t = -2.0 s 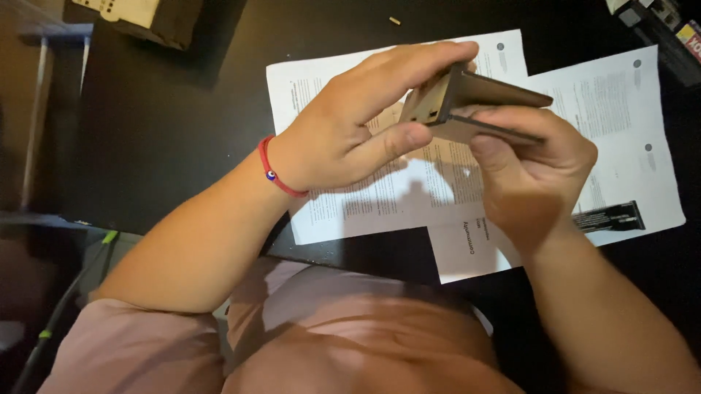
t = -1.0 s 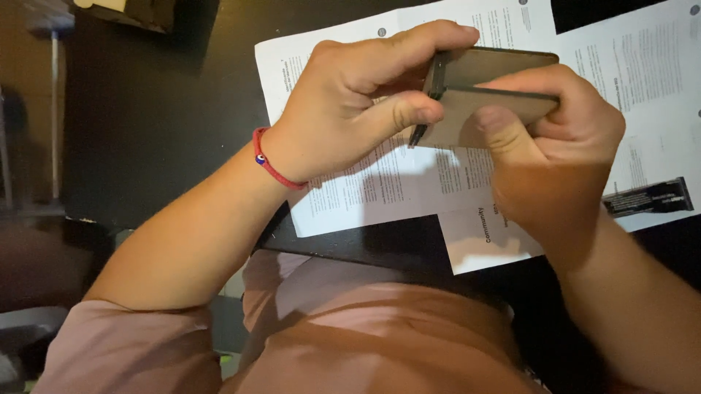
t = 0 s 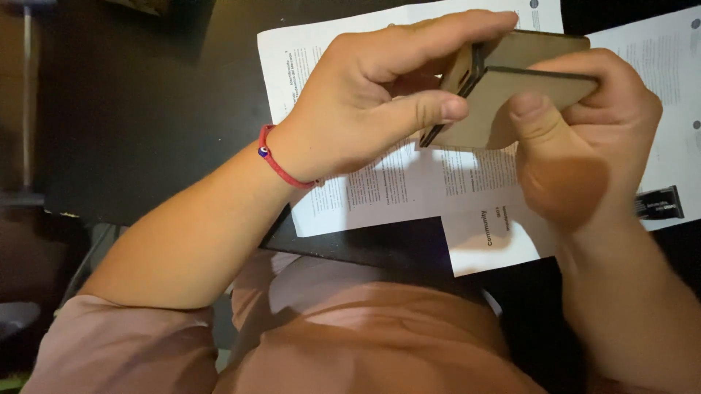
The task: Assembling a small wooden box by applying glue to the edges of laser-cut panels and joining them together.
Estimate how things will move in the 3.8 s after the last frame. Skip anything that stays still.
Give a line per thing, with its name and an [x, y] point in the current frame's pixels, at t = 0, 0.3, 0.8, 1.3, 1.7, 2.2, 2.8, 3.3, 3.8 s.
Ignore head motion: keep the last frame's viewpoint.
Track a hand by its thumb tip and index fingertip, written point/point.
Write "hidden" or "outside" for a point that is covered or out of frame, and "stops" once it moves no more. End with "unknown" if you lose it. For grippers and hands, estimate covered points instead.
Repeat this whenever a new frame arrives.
plain tabbed wooden panel: [509, 106] [507, 104] [509, 115] [506, 115] [516, 110] [521, 110] [537, 98] [555, 96] [599, 95]
slotted wooden base with QR-code panel: [482, 59] [468, 78] [460, 106] [461, 106] [455, 99] [458, 97] [465, 79] [470, 80] [475, 90]
left hand: [471, 105]/[500, 26] [477, 118]/[514, 23] [458, 186]/[510, 44] [457, 181]/[499, 36] [445, 196]/[481, 24] [466, 149]/[490, 26] [469, 169]/[468, 9] [455, 160]/[472, 3] [439, 188]/outside
right hand: [511, 91]/[533, 76] [530, 90]/[558, 53] [533, 86]/[530, 58] [528, 80]/[527, 56] [528, 70]/[516, 50] [533, 70]/[522, 35] [555, 60]/[543, 51] [577, 53]/[550, 52] [617, 207]/[635, 158]

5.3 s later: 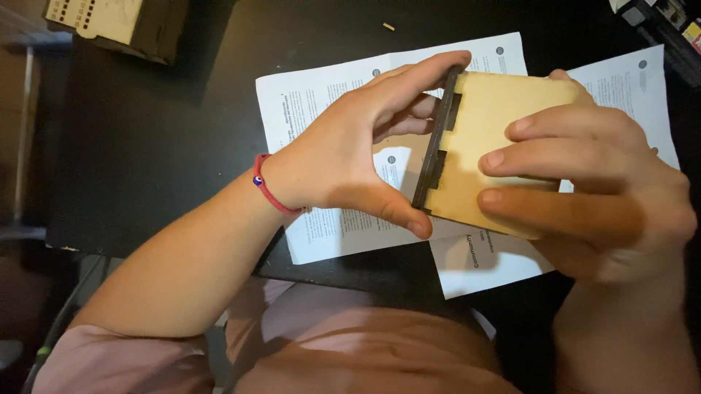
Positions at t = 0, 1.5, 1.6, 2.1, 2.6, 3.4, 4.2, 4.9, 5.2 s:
plain tabbed wooden panel: [506, 151] [498, 149] [498, 148] [498, 148] [495, 161] [490, 101] [415, 180] [402, 213] [397, 232]
slotted wooden base with QR-code panel: [438, 137] [436, 137] [438, 138] [438, 139] [436, 149] [431, 112] [384, 150] [395, 167] [402, 181]
left hand: [427, 238]/[460, 58] [423, 238]/[457, 59] [428, 237]/[457, 58] [427, 239]/[454, 52] [420, 250]/[457, 63] [470, 181]/[441, 49] [294, 80]/[380, 99] [328, 108]/[452, 153] [336, 142]/[437, 191]
right hand: [527, 198]/[488, 205] [521, 201]/[479, 194] [515, 189]/[468, 190] [514, 188]/[454, 181] [507, 198]/[452, 195] [500, 129]/[539, 60] [415, 181]/[410, 176] [396, 211]/[384, 197] [381, 205]/[384, 228]

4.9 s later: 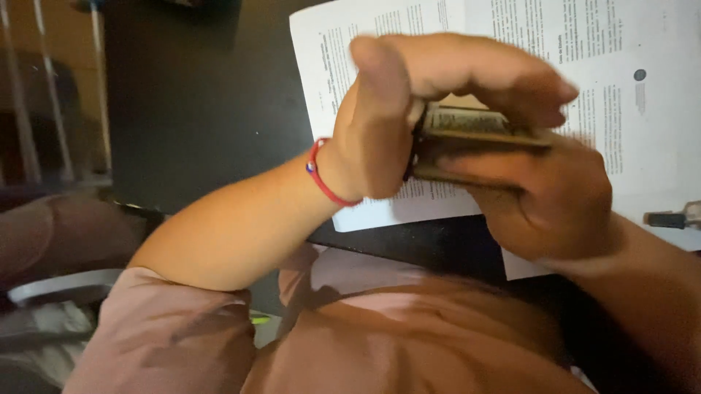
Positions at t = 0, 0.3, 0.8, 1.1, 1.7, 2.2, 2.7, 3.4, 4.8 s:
plain tabbed wooden panel: [469, 181] [461, 207] [454, 211] [459, 202] [539, 102] [599, 98] [576, 105] [596, 29] [583, 56]
slotted wooden base with QR-code panel: [466, 126] [476, 147] [471, 150] [477, 143] [514, 14] [531, 75] [514, 93] [495, 50] [522, 144]
left hand: [366, 46]/[561, 105] [379, 105]/[529, 162] [363, 119]/[518, 148] [403, 85]/[541, 119] outside [508, 188]/outside [522, 165]/[569, 11] [519, 148]/outside [494, 170]/outside
right hand: [461, 178]/[446, 159] [443, 173]/[445, 202] [451, 190]/[440, 187] [449, 179]/[455, 177] [545, 70]/[581, 40] [625, 42]/outside [582, 60]/[604, 24] outside [532, 195]/outside

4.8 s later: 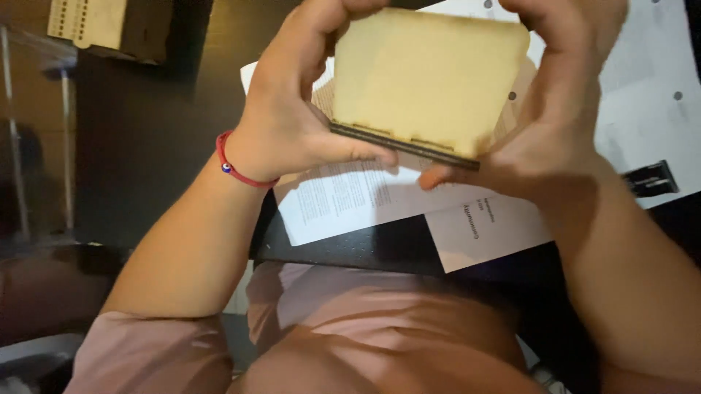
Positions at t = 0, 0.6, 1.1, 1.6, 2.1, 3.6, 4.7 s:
plain tabbed wooden panel: [425, 82] [424, 110] [416, 129] [422, 130] [423, 133] [413, 116] [416, 131]
slotted wooden base with QR-code panel: [403, 146] [401, 158] [406, 178] [414, 176] [416, 177] [413, 162] [412, 172]
left hand: [388, 167]/[373, 4] [444, 118]/[404, 36] [412, 179]/[428, 71] [429, 171]/[434, 74] [421, 180]/[436, 71] [416, 199]/[415, 55] [435, 192]/[411, 79]
right hand: [423, 185]/outside [399, 203]/[464, 57] [372, 186]/[433, 71] [373, 178]/[441, 76] [379, 174]/[438, 80] [375, 138]/[423, 58] [369, 183]/[437, 77]

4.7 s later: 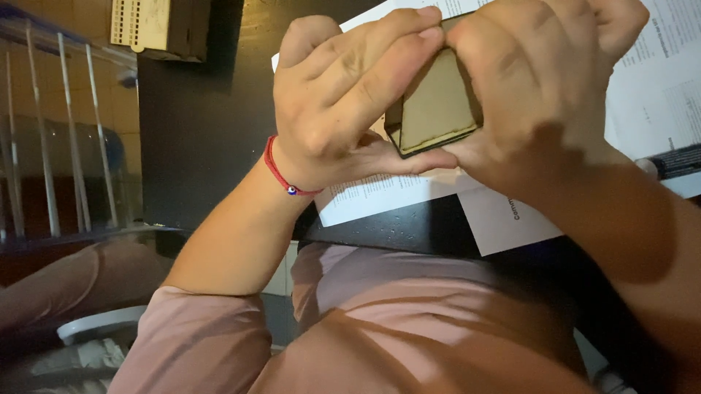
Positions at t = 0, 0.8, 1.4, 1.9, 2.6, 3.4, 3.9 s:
plain tabbed wooden panel: [438, 98] [502, 16] [497, 56] [489, 56] [509, 118] [467, 125] [467, 106]
slotted wooden base with QR-code panel: [436, 143] [460, 27] [437, 24] outside [431, 81] [440, 84] [443, 71]
left hand: [460, 163]/[430, 42] [442, 67]/outside [436, 72]/outside [410, 68]/outside [408, 122]/[471, 23] [417, 115]/[461, 46] [435, 109]/[453, 30]
right hand: [390, 156]/[464, 39] [425, 96]/outside [524, 15]/outside [516, 28]/[530, 0] [460, 114]/[465, 107] [453, 113]/[440, 115] [445, 108]/[446, 100]

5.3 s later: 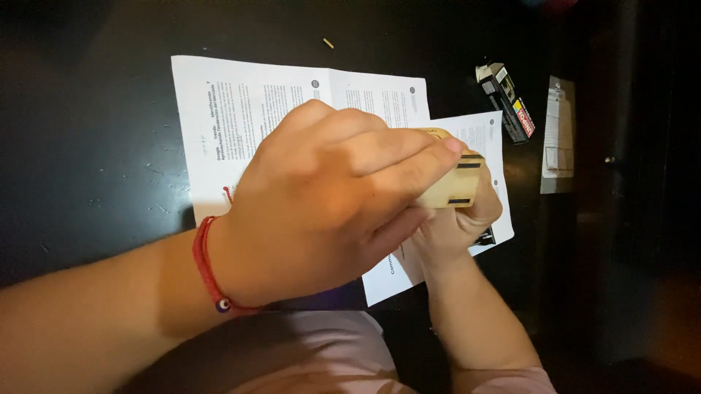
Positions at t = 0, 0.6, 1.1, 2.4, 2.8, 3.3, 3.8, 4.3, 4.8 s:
plain tabbed wooden panel: hidden hidden hidden [423, 208] [423, 212] [434, 193] [428, 168] [370, 206] [362, 220]
slotted wooden base with QR-code panel: [449, 181] [446, 178] [435, 171] [396, 193] [399, 200] [387, 183] [405, 134] [365, 164] [372, 186]
left hand: [428, 196]/[451, 149] [442, 193]/[453, 143] [422, 253]/[451, 120] [376, 255]/[433, 149] [390, 246]/[435, 162] [374, 228]/[421, 136] [374, 267]/[417, 89] [377, 88]/[427, 128] [404, 128]/[428, 141]
right hand: [417, 178]/[426, 190] [434, 199]/[440, 154] [478, 158]/[472, 142] [437, 155]/[426, 162] [436, 159]/[423, 166] [441, 158]/[434, 133] [440, 148]/[450, 129] [372, 188]/[369, 178] [360, 208]/[363, 203]

